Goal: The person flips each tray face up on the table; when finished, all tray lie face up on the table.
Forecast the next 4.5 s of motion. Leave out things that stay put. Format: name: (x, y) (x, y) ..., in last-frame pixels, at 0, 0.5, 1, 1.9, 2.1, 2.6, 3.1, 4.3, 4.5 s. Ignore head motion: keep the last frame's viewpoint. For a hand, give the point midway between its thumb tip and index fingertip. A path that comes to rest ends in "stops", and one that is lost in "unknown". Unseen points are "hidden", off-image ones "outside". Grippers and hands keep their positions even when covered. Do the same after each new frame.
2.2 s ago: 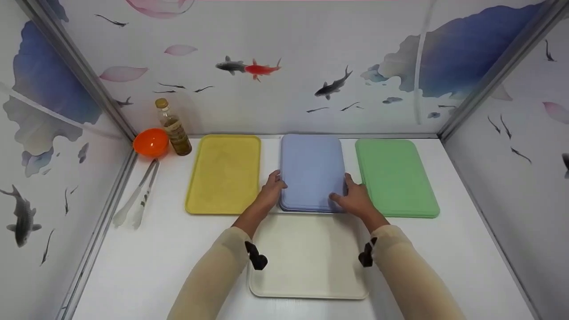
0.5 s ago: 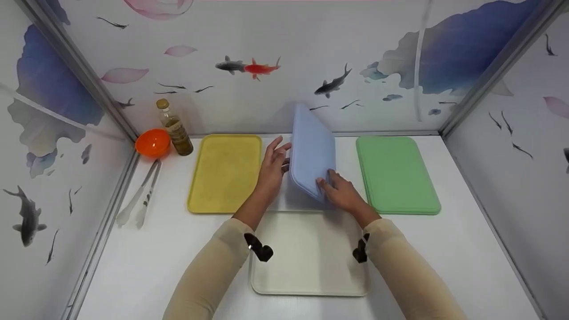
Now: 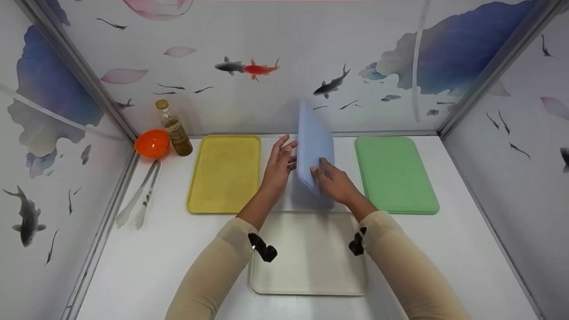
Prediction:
blue tray: (315, 149) (317, 147) (319, 146) (320, 144) (320, 144) (323, 148) (312, 154) (305, 158) (307, 163)
left hand: (294, 142) (298, 141) (301, 140) (300, 140) (300, 144) (300, 159) (291, 166) (273, 156) (277, 159)
right hand: (322, 163) (311, 147) (307, 147) (312, 145) (315, 144) (328, 138) (338, 138) (341, 167) (341, 172)

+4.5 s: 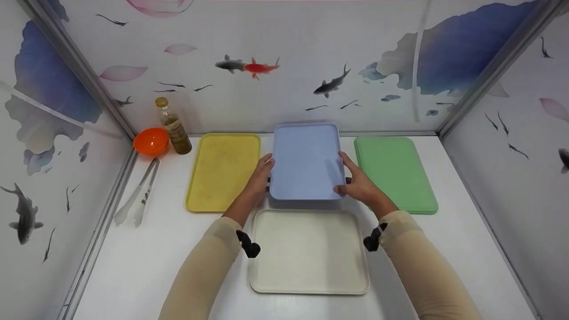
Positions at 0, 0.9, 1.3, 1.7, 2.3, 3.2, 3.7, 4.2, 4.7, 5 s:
left hand: (277, 158) (283, 162) (289, 166) (292, 171) (294, 179) (290, 176) (303, 165) (340, 171) (360, 178) (367, 184)
right hand: (341, 171) (339, 178) (338, 178) (335, 182) (332, 187) (333, 186) (352, 179) (386, 180) unknown

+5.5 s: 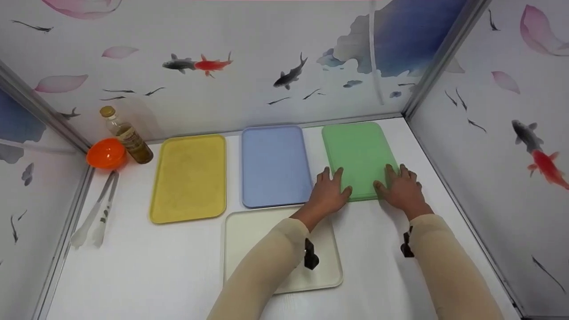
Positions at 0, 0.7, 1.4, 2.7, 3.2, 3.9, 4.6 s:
left hand: (349, 178) (353, 180) (350, 178) (350, 176) (351, 174) (351, 170) (355, 167)
right hand: (385, 175) (387, 176) (388, 176) (388, 174) (393, 168) (396, 165) (393, 169)

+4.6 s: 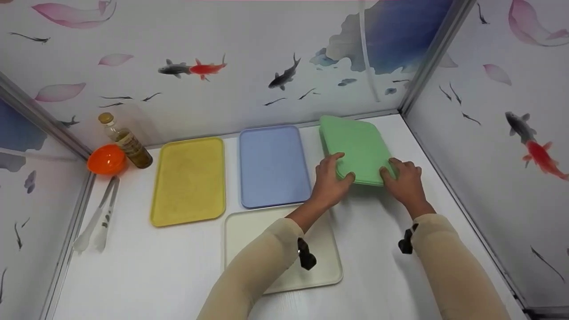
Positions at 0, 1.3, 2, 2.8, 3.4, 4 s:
green tray: (357, 151) (358, 139) (358, 133) stops
left hand: (351, 164) (355, 153) (356, 144) (357, 141) (350, 144) (351, 148)
right hand: (389, 165) (371, 160) (350, 145) (351, 141) (360, 145) (355, 140)

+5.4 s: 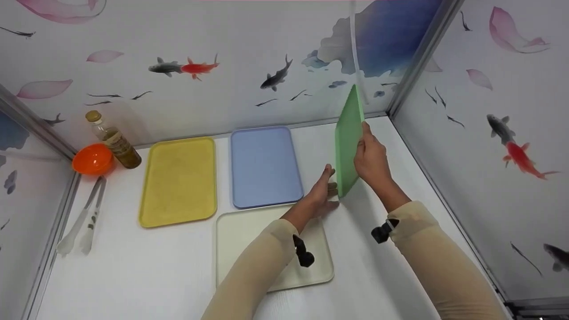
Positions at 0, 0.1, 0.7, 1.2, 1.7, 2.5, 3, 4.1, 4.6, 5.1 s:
green tray: (349, 140) (347, 141) (341, 140) (335, 137) (335, 136) (341, 144) (343, 154) (342, 158) stops
left hand: (336, 169) (334, 169) (315, 160) (308, 159) (308, 157) (321, 160) (330, 167) (333, 173) stops
right hand: (365, 132) (366, 131) (376, 129) (372, 134) (367, 144) (372, 158) (375, 164) (374, 168) stops

